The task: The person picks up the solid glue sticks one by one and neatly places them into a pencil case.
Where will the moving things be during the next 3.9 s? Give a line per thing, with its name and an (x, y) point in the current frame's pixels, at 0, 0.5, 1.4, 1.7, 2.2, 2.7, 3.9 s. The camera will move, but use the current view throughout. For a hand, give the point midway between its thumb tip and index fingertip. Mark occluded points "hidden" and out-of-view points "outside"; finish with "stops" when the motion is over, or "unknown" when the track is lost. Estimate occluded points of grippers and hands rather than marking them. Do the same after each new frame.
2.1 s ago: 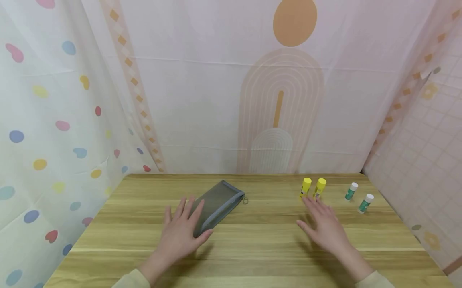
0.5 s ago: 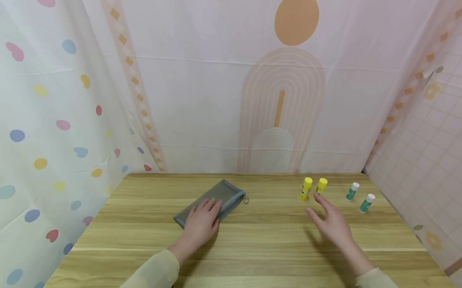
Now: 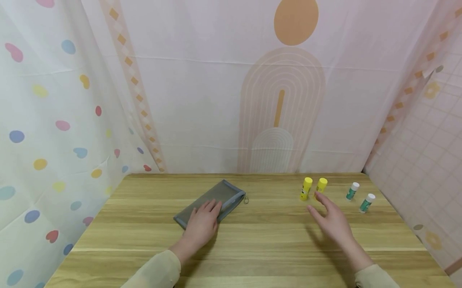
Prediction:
yellow glue stick: (320, 188) (320, 188) (320, 188) (320, 188) (320, 190) (321, 190) (315, 199)
right hand: (300, 198) (305, 193) (315, 189) (314, 186) (313, 183) (312, 184) (310, 192)

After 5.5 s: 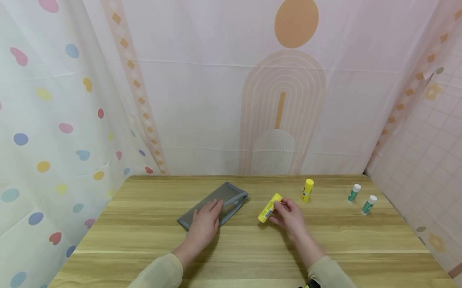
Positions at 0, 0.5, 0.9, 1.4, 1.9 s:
yellow glue stick: (270, 208) (259, 212) (253, 213) (250, 214) (240, 214)
right hand: (264, 200) (253, 203) (248, 205) (244, 206) (234, 206)

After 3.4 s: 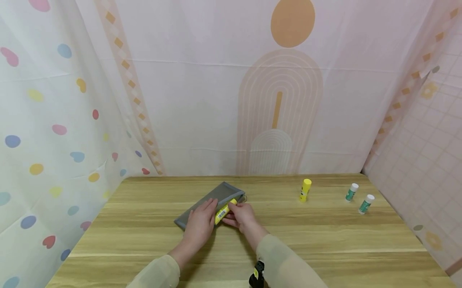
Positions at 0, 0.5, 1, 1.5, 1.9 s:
yellow glue stick: (225, 212) (223, 206) (210, 199) stops

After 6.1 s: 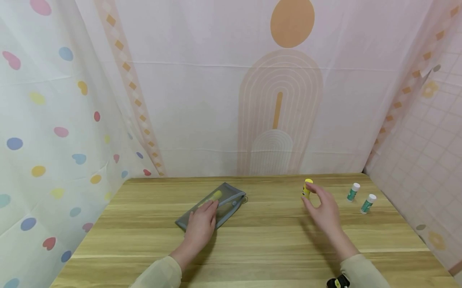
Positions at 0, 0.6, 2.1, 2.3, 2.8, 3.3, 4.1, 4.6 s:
yellow glue stick: (306, 190) (306, 190) (307, 190) (307, 190) (306, 190) (307, 191) (300, 193) (290, 194)
right hand: (293, 190) (303, 185) (298, 184) (297, 184) (297, 184) (298, 185) (293, 186) (284, 187)

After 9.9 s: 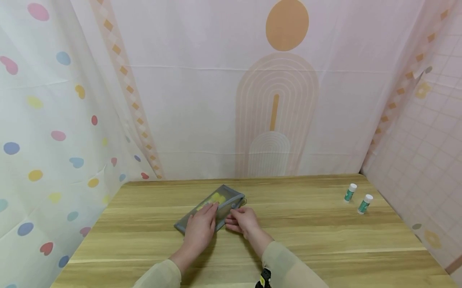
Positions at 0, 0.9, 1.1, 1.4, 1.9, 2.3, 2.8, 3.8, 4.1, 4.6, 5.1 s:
right hand: (221, 210) (224, 206) (225, 205) (224, 204) (227, 203) (231, 203) (245, 199) (271, 198) (283, 197) (301, 200) (319, 201)

